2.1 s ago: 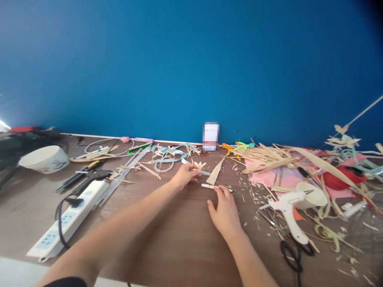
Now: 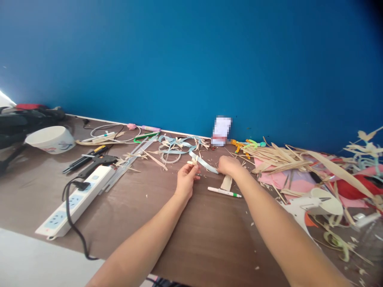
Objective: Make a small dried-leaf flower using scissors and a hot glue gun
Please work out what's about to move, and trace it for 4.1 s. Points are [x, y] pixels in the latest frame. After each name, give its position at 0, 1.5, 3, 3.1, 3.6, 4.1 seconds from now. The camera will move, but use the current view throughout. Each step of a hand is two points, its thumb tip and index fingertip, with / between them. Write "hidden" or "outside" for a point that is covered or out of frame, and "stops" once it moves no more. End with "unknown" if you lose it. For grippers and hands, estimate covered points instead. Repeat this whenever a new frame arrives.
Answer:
small dried-leaf flower: [194, 161] [220, 186] [202, 164] [202, 166] [202, 165] [207, 168]
left hand: [199, 166]/[198, 166] [223, 192]/[225, 190] [206, 169]/[205, 169] [207, 170]/[206, 171] [206, 170]/[207, 171] [211, 176]/[210, 178]
right hand: [218, 168]/[219, 166] [243, 158]/[243, 161] [223, 166]/[224, 167] [219, 164]/[222, 163] [228, 179]/[228, 183] [222, 208]/[221, 206]

